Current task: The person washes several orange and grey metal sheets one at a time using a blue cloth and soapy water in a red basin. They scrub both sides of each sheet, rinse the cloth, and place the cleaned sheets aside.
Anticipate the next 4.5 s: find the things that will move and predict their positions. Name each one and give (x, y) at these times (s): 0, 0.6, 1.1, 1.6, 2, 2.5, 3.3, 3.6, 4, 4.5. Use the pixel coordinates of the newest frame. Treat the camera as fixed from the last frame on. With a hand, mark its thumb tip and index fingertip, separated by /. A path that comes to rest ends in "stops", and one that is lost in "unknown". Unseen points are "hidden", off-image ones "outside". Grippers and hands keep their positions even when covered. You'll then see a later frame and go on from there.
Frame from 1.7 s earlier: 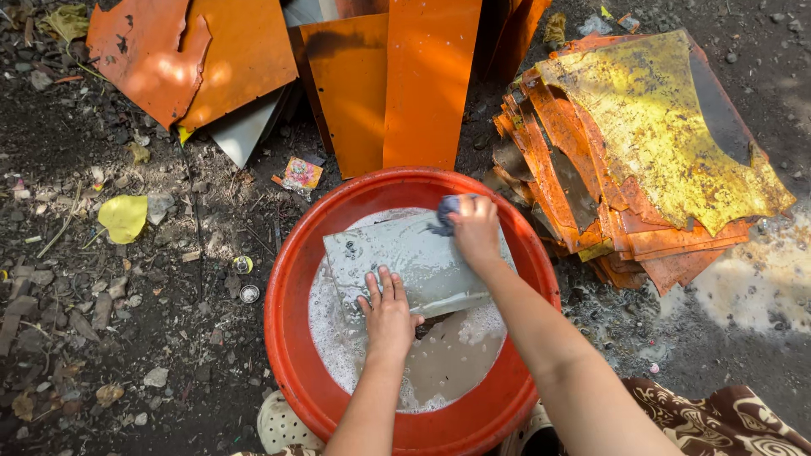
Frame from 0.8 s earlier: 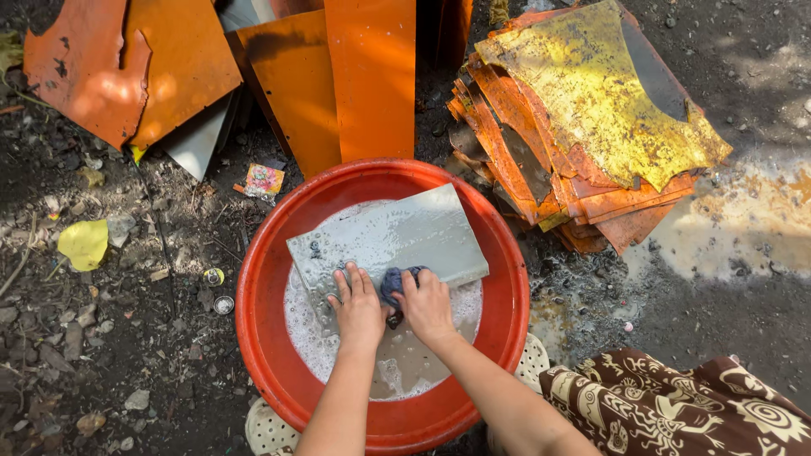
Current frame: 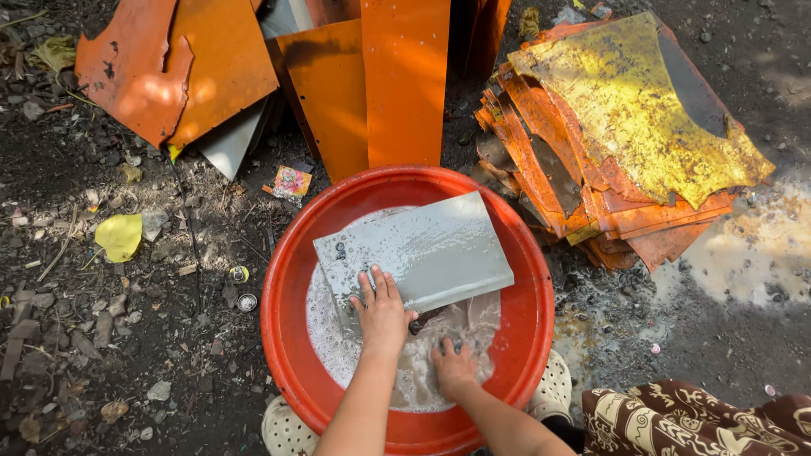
blue cloth: (469, 311) (435, 286) (410, 261) (392, 240) (462, 247) (464, 246) (504, 277) (465, 275) (476, 322) (415, 384)
left hand: (414, 314)/(384, 272) (414, 319)/(385, 276) (415, 320)/(383, 275) (411, 316)/(383, 270) (412, 319)/(385, 269) (410, 319)/(383, 270) (409, 319)/(381, 270) (407, 315)/(380, 268) (405, 320)/(399, 290) (376, 365)/(378, 348)
right hand: (448, 381)/(433, 351) (474, 308)/(443, 276) (405, 249)/(404, 235) (395, 266)/(397, 241) (469, 226)/(475, 207) (474, 231)/(474, 214) (503, 291)/(502, 267) (473, 306)/(466, 284) (479, 340)/(481, 318) (428, 389)/(422, 373)

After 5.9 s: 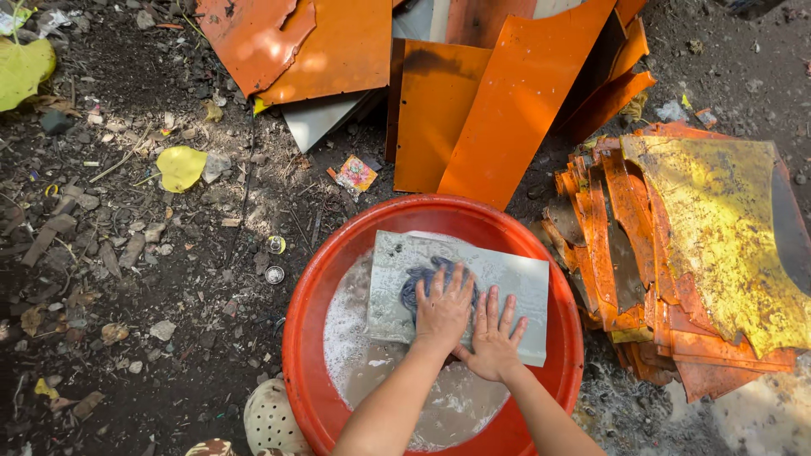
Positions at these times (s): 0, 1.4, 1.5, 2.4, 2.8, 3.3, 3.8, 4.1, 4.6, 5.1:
blue cloth: (428, 286) (379, 270) (398, 289) (344, 294) (392, 283) (386, 234) (401, 232) (427, 271) (414, 250) (376, 258)
left hand: (464, 299)/(467, 270) (407, 274)/(402, 249) (432, 303)/(432, 278) (360, 310)/(345, 286) (409, 298)/(389, 276) (407, 241)/(400, 226) (424, 238)/(417, 226) (453, 282)/(452, 267) (442, 251)/(441, 243) (404, 270)/(399, 255)
right hand: (446, 347)/(485, 297) (443, 338)/(480, 294) (444, 335)/(480, 294) (447, 328)/(481, 293) (447, 325)/(481, 294) (448, 324)/(483, 293) (449, 324)/(484, 294) (450, 326)/(484, 293) (453, 321)/(487, 290) (447, 324)/(478, 285)

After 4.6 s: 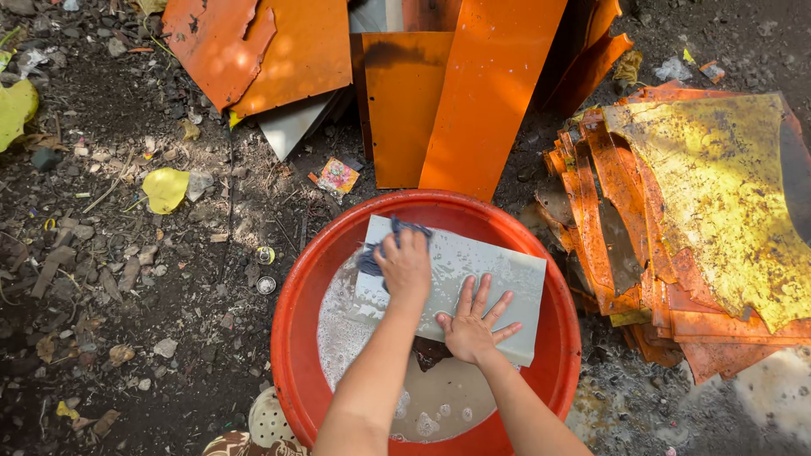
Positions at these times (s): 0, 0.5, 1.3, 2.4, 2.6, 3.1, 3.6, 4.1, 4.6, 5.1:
grey metal sheet: (451, 289) (432, 294) (437, 344) (447, 325) (475, 332) (430, 310) (425, 304) (435, 300) (434, 291) (441, 288)
blue cloth: (390, 247) (353, 259) (395, 319) (498, 339) (512, 378) (529, 359) (479, 358) (406, 355) (459, 272) (402, 305)
left hand: (419, 244)/(417, 236) (383, 268)/(376, 254) (416, 362)/(415, 331) (384, 364)/(358, 327) (392, 352)/(375, 325) (343, 332)/(349, 334) (361, 357)/(350, 338) (386, 345)/(353, 311) (387, 343)/(354, 306) (383, 337)/(350, 302)
right hand: (439, 313)/(471, 277) (434, 317)/(462, 273) (447, 390)/(448, 344) (498, 350)/(518, 335) (518, 371)/(544, 370) (554, 366)/(555, 364) (427, 431)/(427, 403) (416, 374)/(414, 324) (473, 292)/(468, 262) (398, 331)/(393, 310)

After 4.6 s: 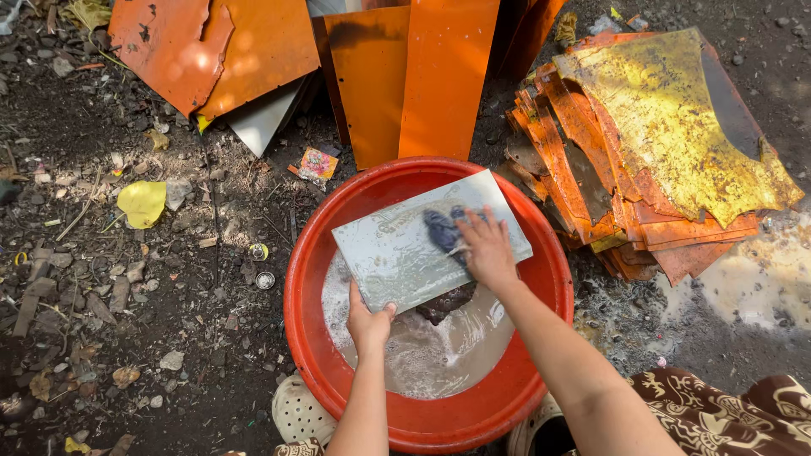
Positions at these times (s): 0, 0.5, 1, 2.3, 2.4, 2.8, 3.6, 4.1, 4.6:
grey metal sheet: (431, 243) (437, 240) (440, 249) (468, 278) (468, 278) (468, 278) (468, 278) (458, 260) (459, 260)
blue cloth: (450, 229) (401, 266) (434, 271) (430, 346) (425, 324) (427, 285) (443, 260) (413, 266) (377, 232)
left hand: (393, 305)/(355, 278) (388, 302)/(351, 275) (391, 309)/(357, 284) (373, 285)/(356, 279) (380, 279)/(366, 269) (408, 268)/(416, 253) (387, 256)/(386, 255) (402, 313)/(372, 272) (400, 305)/(371, 281)
right hand: (465, 247)/(456, 219) (401, 291)/(394, 272) (439, 294)/(428, 272) (431, 343)/(432, 321) (431, 329)/(434, 305) (456, 304)/(464, 287) (501, 241)/(501, 228) (402, 285)/(402, 248) (380, 260)/(377, 236)

